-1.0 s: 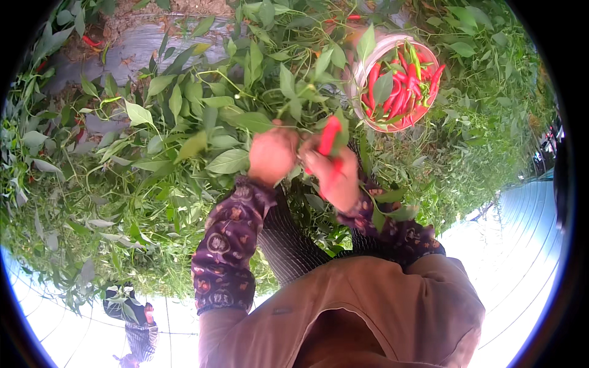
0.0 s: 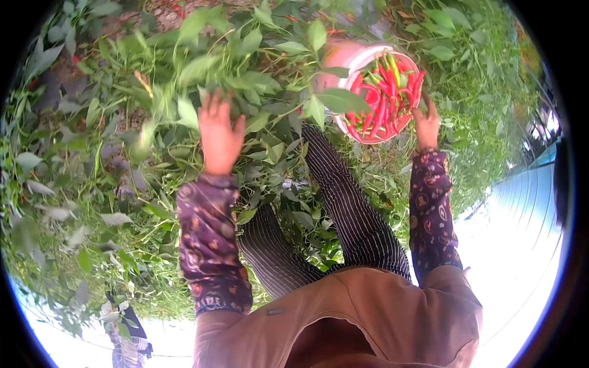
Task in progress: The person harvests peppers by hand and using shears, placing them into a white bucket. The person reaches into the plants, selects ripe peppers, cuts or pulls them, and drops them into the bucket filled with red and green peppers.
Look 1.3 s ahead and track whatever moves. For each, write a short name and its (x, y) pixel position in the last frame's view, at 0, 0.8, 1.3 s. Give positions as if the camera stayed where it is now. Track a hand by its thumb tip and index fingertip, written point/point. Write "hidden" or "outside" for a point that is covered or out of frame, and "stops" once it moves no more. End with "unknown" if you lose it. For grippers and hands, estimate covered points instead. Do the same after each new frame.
left hand: (237, 116)/(227, 89) (235, 153)/(222, 147) (222, 158)/(214, 154)
right hand: (416, 108)/(425, 93) (138, 177)/(135, 171) (138, 195)/(135, 186)

